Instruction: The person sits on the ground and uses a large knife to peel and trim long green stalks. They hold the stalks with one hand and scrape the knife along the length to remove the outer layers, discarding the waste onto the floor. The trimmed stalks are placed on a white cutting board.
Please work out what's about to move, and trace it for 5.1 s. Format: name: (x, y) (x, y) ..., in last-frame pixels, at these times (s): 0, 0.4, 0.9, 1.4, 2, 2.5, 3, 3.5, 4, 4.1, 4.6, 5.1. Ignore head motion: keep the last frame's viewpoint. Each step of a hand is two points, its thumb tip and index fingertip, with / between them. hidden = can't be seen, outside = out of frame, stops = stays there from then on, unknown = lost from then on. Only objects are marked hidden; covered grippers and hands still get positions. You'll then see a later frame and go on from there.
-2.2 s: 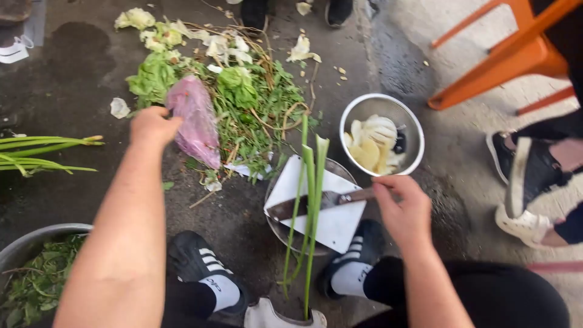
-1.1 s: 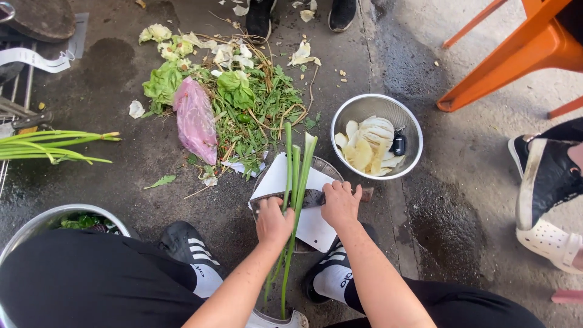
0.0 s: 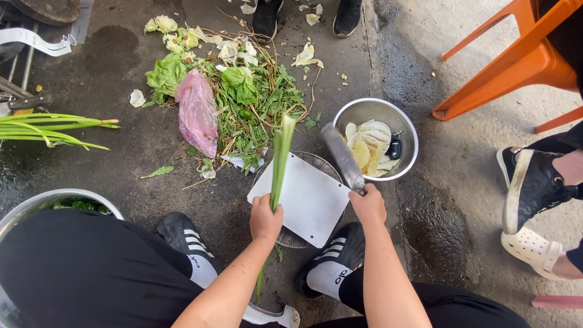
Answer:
large knife with wooden handle: (346, 162) (338, 145) (320, 144) (209, 163) (202, 134) (209, 114) (202, 117) (251, 118) (244, 117) (247, 124) (266, 111) (261, 99)
short green stalk: (274, 187) (276, 195) (251, 165) (208, 165) (200, 166) (196, 169) (193, 171) (198, 153) (156, 134) (147, 130) (197, 131) (208, 148)
long thick green stalk: (278, 189) (282, 206) (269, 207) stops
long slender green stalk: (275, 182) (283, 188) (266, 198) stops
left hand: (281, 207)/(275, 199) (276, 205)/(273, 200) (255, 151)/(256, 140) (203, 155)/(203, 149) (190, 157)/(194, 149) (188, 156)/(193, 147) (185, 155)/(192, 146) (190, 158)/(194, 145) (146, 128)/(156, 126) (137, 127)/(146, 123) (173, 151)/(177, 151) (194, 155)/(200, 132)
right hand: (353, 195)/(358, 191) (335, 172)/(351, 162) (325, 158)/(324, 143) (231, 178)/(225, 158) (223, 152)/(220, 131) (231, 128)/(225, 115) (222, 128)/(217, 115) (250, 105)/(251, 127) (249, 124)/(239, 136) (255, 133)/(243, 138) (269, 131)/(252, 108) (270, 108)/(246, 98)

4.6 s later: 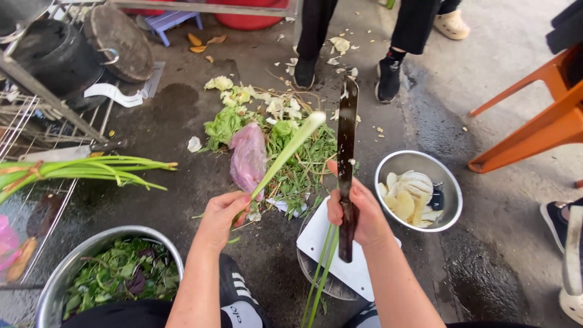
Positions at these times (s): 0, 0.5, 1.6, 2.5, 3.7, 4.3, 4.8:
large knife with wooden handle: (346, 169) (345, 160) (341, 171) (346, 206) (304, 144) (266, 222) (273, 210)
short green stalk: (266, 180) (285, 196) (260, 195) (310, 233) (287, 243) stops
long thick green stalk: (327, 260) (327, 260) (327, 260) (327, 260) (288, 233) (264, 229) (264, 227)
left hand: (248, 199)/(251, 198) (276, 204)/(278, 183) (290, 185)/(278, 172) (325, 220)/(312, 210) (289, 205)/(295, 208) (253, 192)/(261, 189) (267, 201)/(272, 198)
right hand: (351, 187)/(330, 165) (355, 168)/(330, 157) (343, 160)/(339, 155) (337, 230)/(357, 212) (308, 176)/(313, 145) (287, 236)/(278, 208) (293, 225)/(285, 197)

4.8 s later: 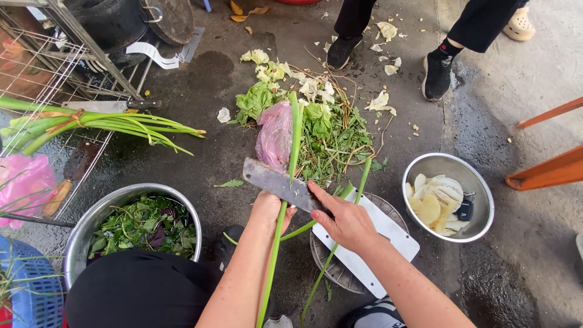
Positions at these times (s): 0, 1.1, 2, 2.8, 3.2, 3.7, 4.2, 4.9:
large knife with wooden handle: (296, 192) (319, 137) (340, 171) (347, 152) (330, 169) (328, 176) (358, 183) (427, 253)
long thick green stalk: (283, 208) (292, 199) (235, 166) (246, 172) (230, 158) (225, 162) (243, 155) (310, 228)
long slender green stalk: (339, 239) (339, 239) (339, 239) (339, 239) (339, 239) (339, 239) (339, 239) (428, 230)
left hand: (290, 182)/(295, 180) (291, 202)/(301, 194) (248, 159)/(253, 154) (303, 168)/(305, 147) (288, 150)/(291, 136) (281, 152)/(286, 137) (301, 145)/(307, 126) (365, 228)/(367, 211)
right hand: (314, 211)/(310, 181) (334, 150)/(331, 136) (327, 166)/(329, 170) (346, 140)/(338, 143) (334, 181)/(330, 169) (333, 154)/(320, 156) (347, 205)/(369, 188) (425, 214)/(449, 199)

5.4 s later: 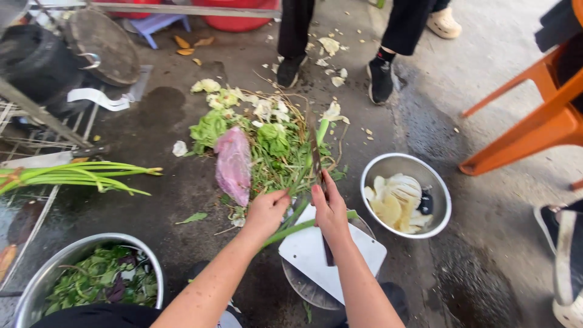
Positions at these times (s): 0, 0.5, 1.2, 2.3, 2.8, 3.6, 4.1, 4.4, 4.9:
large knife with wooden handle: (320, 182) (260, 192) (256, 200) (267, 187) (266, 185) (258, 193) (273, 177) (282, 163) (300, 149)
long slender green stalk: (296, 180) (231, 189) (235, 205) (240, 200) (240, 202) (243, 206) (250, 200) (254, 199) (259, 197)
left hand: (288, 199)/(291, 192) (238, 193)/(245, 194) (245, 186)/(244, 179) (251, 191)/(251, 185) (250, 193)/(253, 186) (251, 188)/(249, 183) (257, 193)/(259, 183) (259, 198)/(261, 186) (257, 207)/(260, 193)
right hand: (316, 185)/(323, 172) (272, 214)/(279, 185) (270, 222)/(273, 190) (283, 210)/(286, 179) (283, 210)/(286, 180) (274, 216)/(276, 184) (286, 200)/(290, 170) (296, 187)/(301, 161) (313, 169)/(315, 149)

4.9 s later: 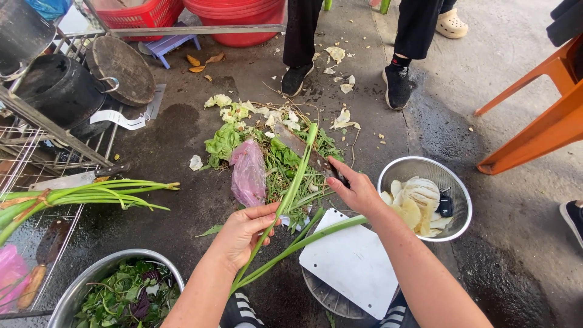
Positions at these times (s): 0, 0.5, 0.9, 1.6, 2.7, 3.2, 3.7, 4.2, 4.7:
large knife with wooden handle: (314, 159) (308, 162) (342, 219) (359, 132) (346, 199) (426, 219) (439, 250) (396, 257) (275, 228)
long slender green stalk: (280, 210) (265, 212) (244, 208) (268, 210) (243, 216) (283, 215) (309, 239) (290, 150) (204, 199)
left hand: (276, 219)/(278, 205) (260, 221)/(266, 208) (244, 212)/(249, 201) (260, 203)/(272, 200) (278, 161)/(285, 165) (342, 194)/(339, 198) (351, 231)/(351, 218) (314, 123)/(299, 126) (89, 197)/(117, 191)
right hand: (329, 178)/(330, 158) (319, 174)/(317, 164) (322, 191)/(332, 202) (337, 143)/(341, 138) (329, 169)/(323, 162) (427, 209)/(410, 209) (446, 245)/(430, 238) (404, 242)/(380, 237) (286, 234)/(252, 228)

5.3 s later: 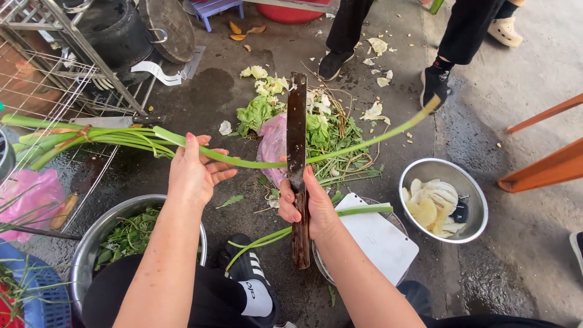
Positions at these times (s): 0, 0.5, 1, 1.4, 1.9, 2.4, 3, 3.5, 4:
large knife with wooden handle: (298, 169) (292, 226) (291, 239) (303, 224) (349, 187) (411, 166) (494, 190) (381, 258) (347, 216)
long slender green stalk: (260, 165) (264, 220) (281, 218) (278, 227) (271, 216) (273, 211) (216, 180) (287, 181) (311, 203)
left hand: (187, 135)/(205, 141) (241, 169)/(240, 166) (294, 184)/(301, 180) (310, 202)/(318, 204) (295, 184)/(304, 197) (289, 182)/(296, 193) (218, 191)/(217, 187) (295, 188)/(299, 180) (311, 205)/(327, 197)
right hand: (315, 155)/(295, 192) (309, 226)/(290, 235) (318, 246)/(289, 258) (321, 225)/(289, 233) (366, 181)/(327, 201) (431, 153)/(380, 170) (523, 179)/(452, 196) (391, 248)/(364, 258) (359, 231)/(335, 206)

